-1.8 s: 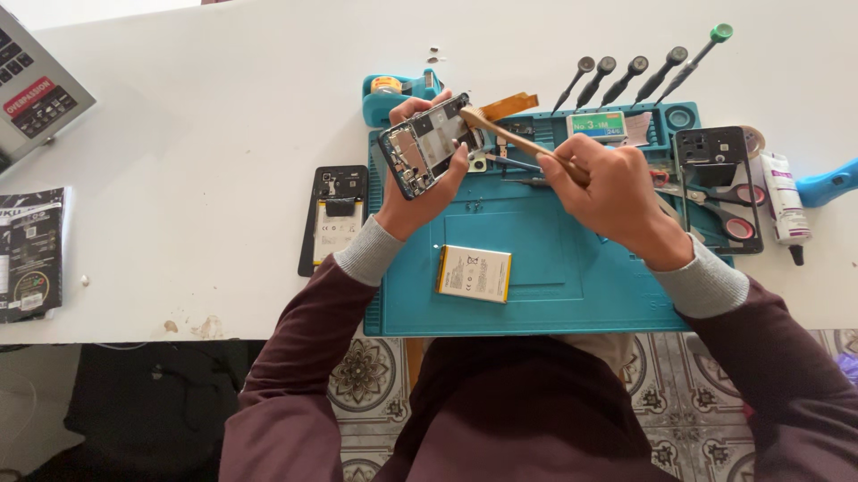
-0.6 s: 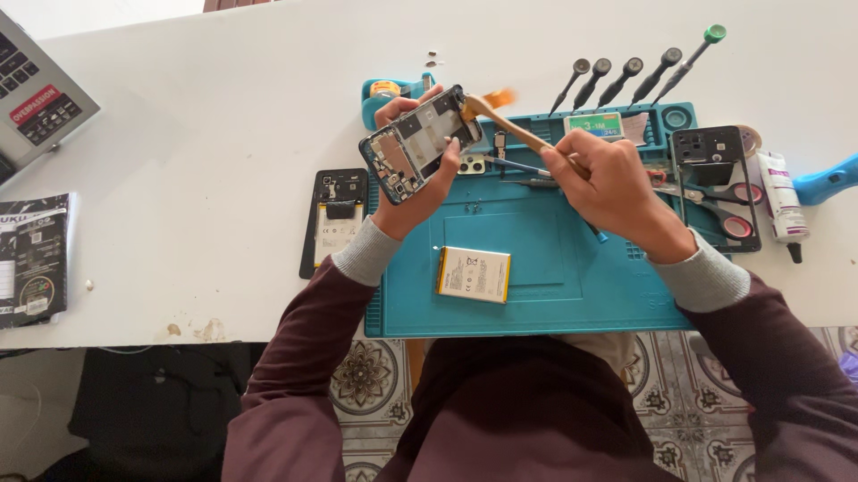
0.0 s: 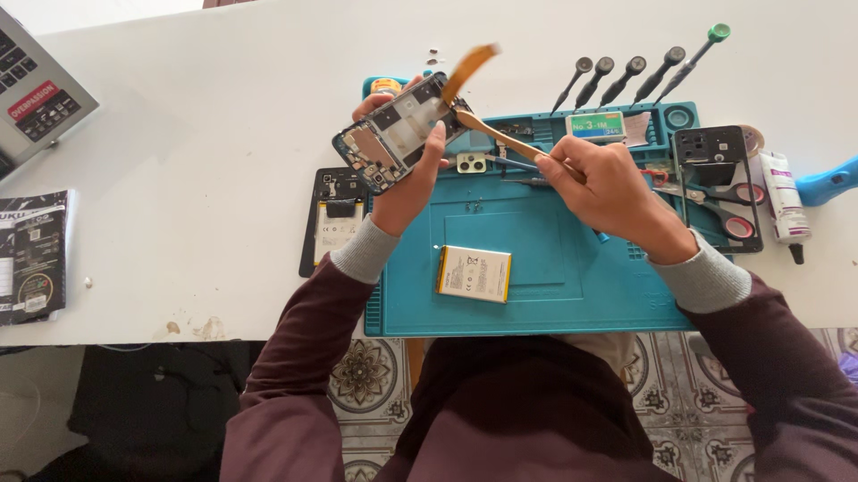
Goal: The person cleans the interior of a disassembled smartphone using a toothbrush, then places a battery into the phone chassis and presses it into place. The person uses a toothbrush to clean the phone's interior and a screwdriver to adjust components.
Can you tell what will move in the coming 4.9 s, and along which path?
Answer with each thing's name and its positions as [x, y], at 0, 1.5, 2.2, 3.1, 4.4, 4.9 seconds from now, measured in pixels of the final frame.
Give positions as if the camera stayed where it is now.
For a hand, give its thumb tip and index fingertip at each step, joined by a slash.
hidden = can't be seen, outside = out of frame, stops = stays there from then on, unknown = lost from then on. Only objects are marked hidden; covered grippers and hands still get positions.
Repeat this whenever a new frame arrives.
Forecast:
wooden toothbrush: [526, 150] [530, 135] [527, 131] [537, 134] [521, 167] [521, 164]
left hand: [438, 133]/[395, 96] [446, 134]/[409, 102] [450, 140]/[413, 107] [443, 139]/[411, 108] [332, 116]/[401, 97] [338, 115]/[405, 93]
right hand: [543, 160]/[555, 175] [554, 150]/[570, 175] [552, 149]/[568, 173] [558, 150]/[571, 173] [548, 180]/[566, 200] [547, 178]/[566, 198]

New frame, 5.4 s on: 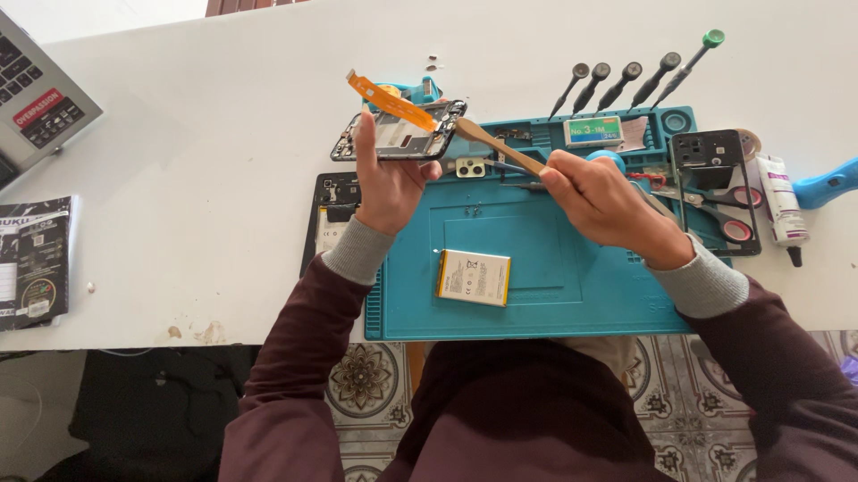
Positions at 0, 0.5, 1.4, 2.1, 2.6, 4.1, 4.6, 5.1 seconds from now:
right hand: [543, 174]/[565, 197] [538, 185]/[548, 199] [532, 192]/[548, 208] [541, 182]/[554, 202] [541, 180]/[555, 198] [540, 190]/[550, 205] [534, 192]/[549, 207] [539, 190]/[553, 214]

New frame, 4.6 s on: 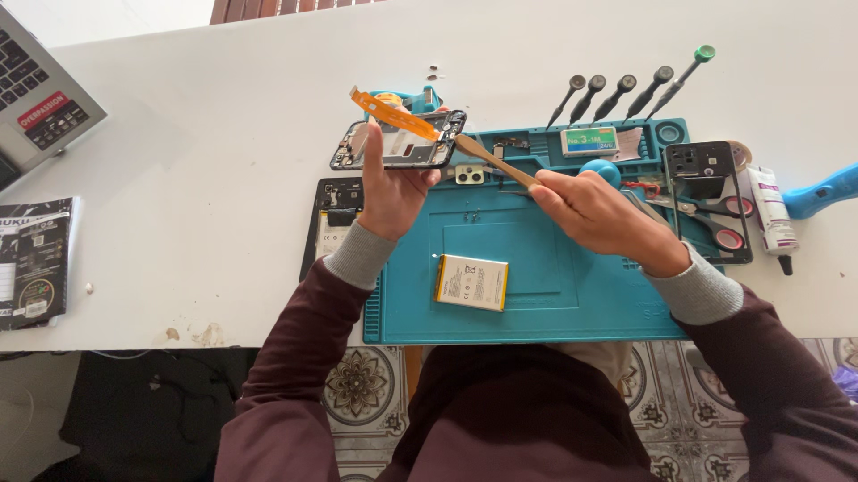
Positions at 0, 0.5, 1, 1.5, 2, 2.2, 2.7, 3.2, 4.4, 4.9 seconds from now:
open smartphone chassis with orange flex cable: [398, 141] [402, 142] [407, 143] [443, 162] [467, 183] [471, 180] [480, 164] [488, 166] [513, 180] [515, 184]
wooden toothbrush: [517, 175] [522, 177] [528, 175] [572, 122] [516, 221] [503, 219] [507, 230] [519, 242] [597, 211] [598, 214]
left hand: [369, 120]/[420, 105] [375, 126]/[416, 106] [383, 127]/[417, 106] [462, 158]/[465, 125] [469, 162]/[488, 141] [433, 147]/[486, 140] [481, 158]/[493, 138] [478, 152]/[445, 104] [484, 170]/[479, 160] [477, 175]/[480, 169]
right hand: [535, 192]/[548, 207] [539, 190]/[552, 214] [538, 189]/[552, 205] [558, 154]/[548, 164] [505, 246]/[494, 200] [492, 237]/[483, 177] [496, 247]/[496, 158] [503, 243]/[497, 168] [568, 235]/[520, 171] [566, 233]/[530, 169]

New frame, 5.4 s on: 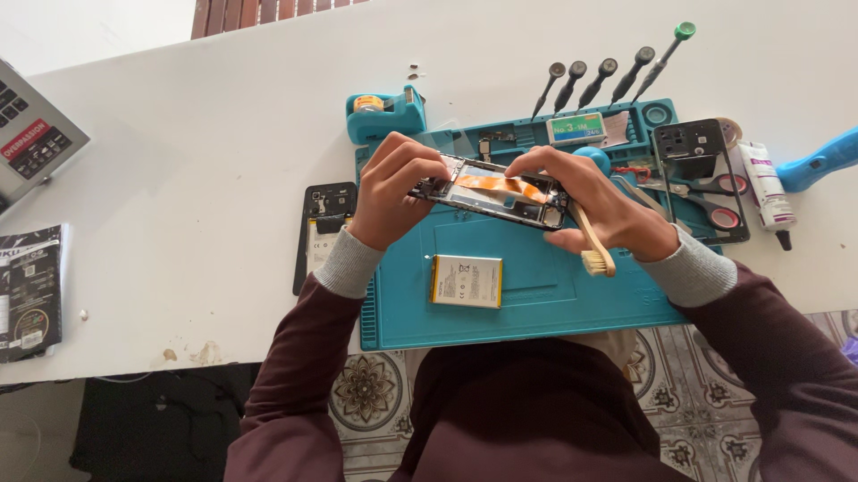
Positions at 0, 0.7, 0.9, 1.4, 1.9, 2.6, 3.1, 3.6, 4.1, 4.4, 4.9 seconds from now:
open smartphone chassis with orange flex cable: [488, 190] [491, 195] [491, 194] [494, 199] [493, 196] [506, 216] [508, 224] [512, 226] [509, 220] [509, 225] [504, 227]
wooden toothbrush: [579, 216] [583, 216] [583, 216] [586, 219] [584, 219] [632, 205] [574, 211] [577, 217] [579, 211] [570, 214] [570, 217]
left hand: [455, 180]/[445, 173] [464, 191]/[450, 181] [457, 186]/[451, 178] [459, 190]/[455, 183] [461, 183]/[454, 178] [478, 192]/[465, 185] [484, 197]/[476, 187] [485, 199]/[483, 188] [484, 194]/[483, 184] [482, 200]/[480, 187] [477, 202]/[481, 191]
right hand: [549, 238]/[514, 176] [553, 238]/[514, 176] [553, 240]/[516, 176] [554, 242]/[515, 181] [552, 245]/[517, 178] [561, 170]/[531, 149] [514, 215]/[494, 189] [524, 218]/[499, 198] [527, 210]/[500, 193] [522, 214]/[493, 198] [521, 216]/[490, 202]

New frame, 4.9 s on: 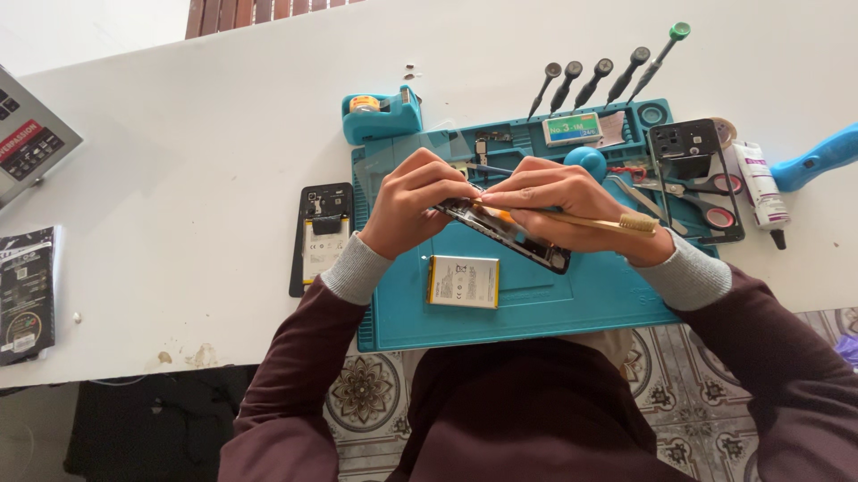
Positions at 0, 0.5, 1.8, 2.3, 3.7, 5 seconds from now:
open smartphone chassis with orange flex cable: [500, 229] [500, 231] [469, 159] [478, 173] [426, 139] [420, 139]
wooden toothbrush: [566, 218] [566, 217] [594, 195] [586, 199] [525, 217] [527, 228]
left hand: [472, 204]/[476, 193] [467, 203]/[475, 195] [440, 157]/[434, 151] [449, 172]/[443, 165] [443, 169]/[437, 141] [449, 168]/[431, 147]
right hand: [516, 218]/[486, 204] [523, 216]/[486, 206] [537, 180]/[536, 152] [543, 170]/[545, 163] [497, 212]/[478, 186] [501, 222]/[480, 203]

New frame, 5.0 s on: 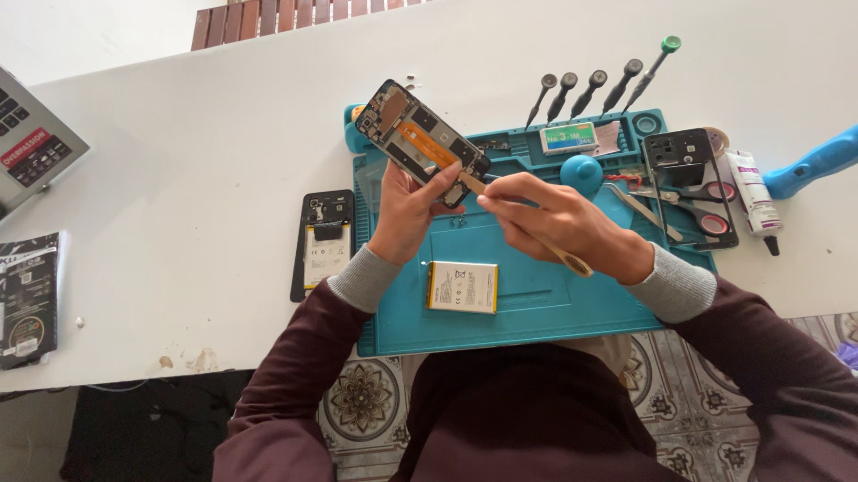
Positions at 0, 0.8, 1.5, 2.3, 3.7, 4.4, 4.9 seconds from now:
open smartphone chassis with orange flex cable: [422, 142] [415, 139] [414, 137] [411, 132] [388, 135] [341, 131] [349, 137]
wooden toothbrush: [527, 228] [523, 230] [525, 227] [523, 221] [563, 198] [511, 223] [493, 219]
left hand: [450, 170]/[433, 150] [448, 169]/[426, 147] [448, 170]/[426, 146] [449, 170]/[425, 142] [401, 134]/[411, 142] [364, 126]/[351, 106] [290, 124]/[351, 103]
right hand: [502, 222]/[481, 203] [498, 224]/[476, 207] [499, 223]/[478, 206] [496, 216]/[478, 201] [536, 174]/[510, 170] [479, 250]/[468, 200] [447, 300]/[449, 225]

